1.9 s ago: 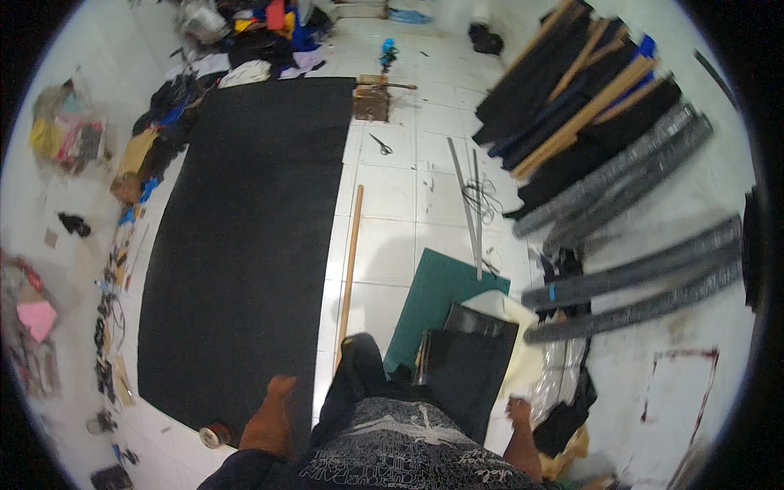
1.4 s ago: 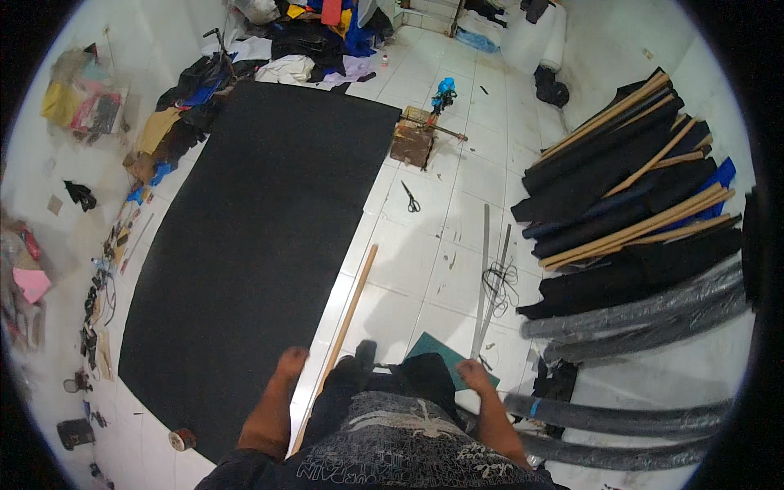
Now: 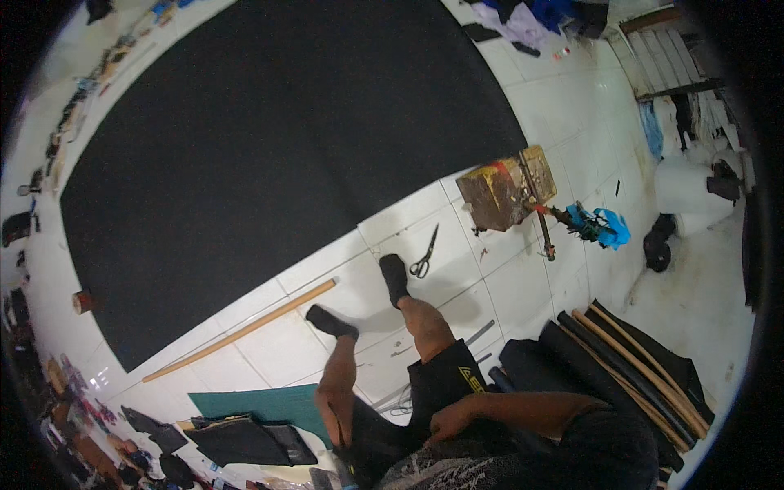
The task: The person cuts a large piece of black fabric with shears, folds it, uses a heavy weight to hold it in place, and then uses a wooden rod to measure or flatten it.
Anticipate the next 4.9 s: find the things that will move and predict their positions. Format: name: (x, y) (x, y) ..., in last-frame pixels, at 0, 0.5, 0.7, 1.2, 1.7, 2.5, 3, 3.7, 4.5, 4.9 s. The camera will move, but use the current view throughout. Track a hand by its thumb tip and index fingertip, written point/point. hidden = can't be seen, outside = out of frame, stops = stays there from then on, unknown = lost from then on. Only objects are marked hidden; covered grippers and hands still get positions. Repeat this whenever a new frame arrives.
large black fabric sheet: (276, 153) (276, 153) (335, 150) (322, 135) (304, 160) (298, 173) (294, 175) (228, 173) stops
long wooden rod: (235, 334) (235, 334) (235, 334) (235, 334) (235, 334) (235, 334) (235, 334) (235, 334) (218, 282) (222, 255)
left hand: (330, 443)/(333, 442) (281, 308)/(274, 299) (294, 309)/(290, 299) (282, 279)/(278, 271) (249, 272)/(241, 263) (266, 279)/(257, 269) (264, 281)/(257, 270) (256, 287)/(245, 286) (219, 289)/(218, 288) (224, 276)/(210, 286)
right hand: (430, 446)/(448, 438) (430, 176)/(435, 182) (448, 160)/(449, 169) (418, 156)/(417, 170) (429, 155)/(432, 167) (430, 177)/(434, 183) (421, 180)/(428, 184) (365, 227)/(355, 219) (280, 269)/(268, 260) (287, 235)/(277, 227)

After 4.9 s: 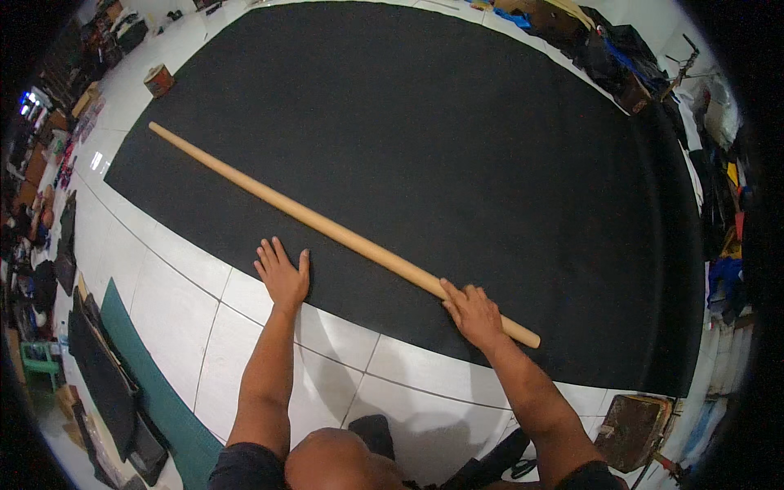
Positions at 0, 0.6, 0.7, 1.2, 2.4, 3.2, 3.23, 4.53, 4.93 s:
long wooden rod: (331, 229) (478, 165) (515, 174) (583, 236) (323, 170) (290, 92) (298, 88) (375, 208) (261, 325)
left hand: (303, 253)/(272, 240) (300, 255)/(270, 241) (302, 255)/(273, 240) (316, 282)/(284, 266) (286, 264)/(261, 251) (291, 280)/(267, 262) (292, 280)/(268, 262) (280, 267)/(257, 257) (303, 316)/(295, 318)
right hand: (448, 305)/(446, 282) (506, 246)/(514, 232) (536, 267)/(545, 254) (570, 319)/(579, 309) (417, 225)/(415, 201) (332, 123)/(341, 110) (340, 123)/(349, 110) (431, 320)/(440, 289) (349, 370)/(337, 339)

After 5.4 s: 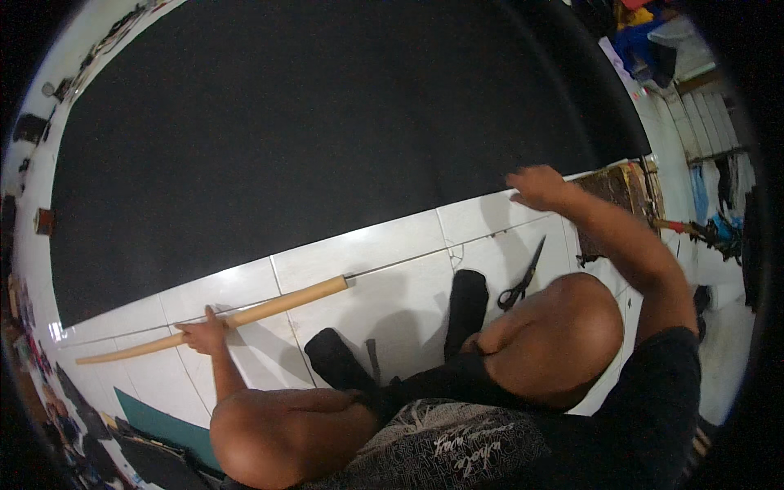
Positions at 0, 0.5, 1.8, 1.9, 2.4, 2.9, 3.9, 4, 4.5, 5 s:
long wooden rod: (214, 326) (194, 338) stops
black-handled shears: (524, 281) (524, 283) (453, 249) (451, 245) (446, 238) (440, 236) (433, 167) (432, 166) (423, 129) (409, 96)
left hand: (205, 306)/(179, 320) (318, 208)/(308, 189) (419, 216)/(417, 207) (420, 216)/(417, 206) (420, 211)/(417, 209) (417, 212)/(417, 212) (413, 238)/(412, 214) (412, 240)/(410, 214) (417, 241)/(413, 213) (429, 234)/(423, 208)
right hand: (510, 201)/(510, 186) (505, 296)/(517, 295) (444, 293)/(444, 290) (440, 287)/(442, 286) (434, 275)/(438, 280) (432, 275)/(437, 282) (416, 200)/(423, 219) (414, 199)/(422, 218) (401, 158)/(410, 180) (392, 127)/(401, 149)

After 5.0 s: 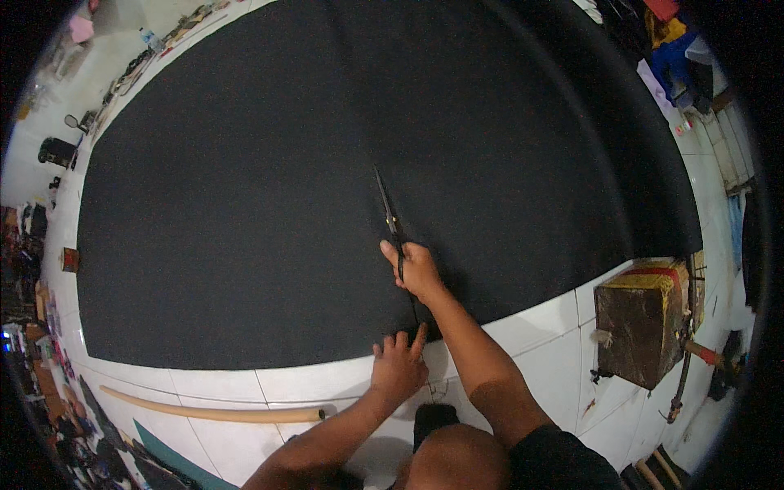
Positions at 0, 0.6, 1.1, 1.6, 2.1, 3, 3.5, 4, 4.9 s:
black-handled shears: (392, 222) (367, 146) (357, 104) (347, 95) (345, 74) (332, 23) (332, 9) (334, 18) outside
left hand: (420, 365)/(418, 335) (417, 368)/(419, 336) (418, 372)/(421, 337) (362, 186)/(330, 160) (372, 194)/(339, 165) (375, 209)/(342, 186) (352, 163)/(329, 154) (327, 55)/(311, 47) (326, 63)/(310, 54)
right hand: (384, 244)/(397, 267) (361, 175)/(377, 198) (349, 129)/(364, 150) (343, 130)/(357, 150) (346, 125)/(357, 149) (335, 67)/(347, 83) (332, 51)/(344, 65) (335, 59)/(346, 70) (322, 13)/(331, 22)

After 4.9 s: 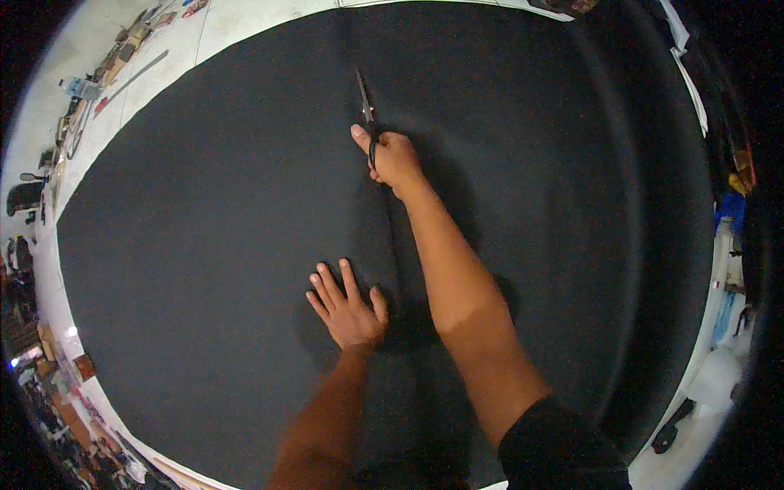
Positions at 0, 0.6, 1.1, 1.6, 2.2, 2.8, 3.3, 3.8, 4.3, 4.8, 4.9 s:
large black fabric sheet: (368, 245) (368, 245) (368, 245) (368, 245) (368, 245) (368, 245) (368, 245) (368, 245) (605, 432) hidden hidden
black-handled shears: (369, 114) (317, 22) outside (515, 400) (513, 448) outside outside outside outside hidden hidden
left hand: (370, 287)/(340, 261) (373, 298)/(341, 271) (376, 298)/(345, 273) (369, 288)/(338, 263) (343, 340)/(316, 321) (336, 483)/(332, 475) outside outside outside outside outside
right hand: (351, 134)/(372, 162) (331, 73)/(351, 96) (334, 47)/(350, 67) (487, 403)/(511, 389) (471, 391)/(502, 384) (485, 477)/(492, 475) (464, 466)/(467, 465) (451, 477)/(468, 471) outside/(551, 488) outside unknown

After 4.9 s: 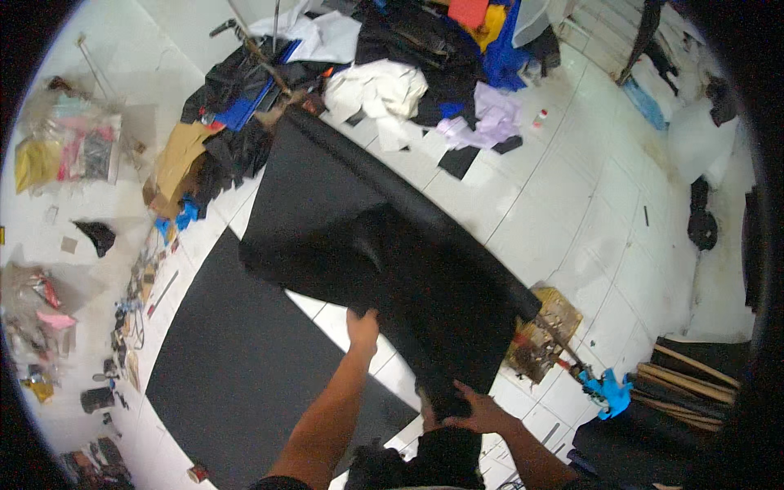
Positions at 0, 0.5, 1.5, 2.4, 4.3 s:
large black fabric sheet: (386, 251) (337, 232) (219, 356) (162, 424) outside
left hand: (374, 310)/(365, 299) (285, 286)/(298, 282) (164, 343)/(168, 335) (141, 415)/(146, 412) (116, 458)/(117, 454)
right hand: (445, 416)/(457, 380) (401, 413)/(410, 390) outside/(302, 485) outside outside

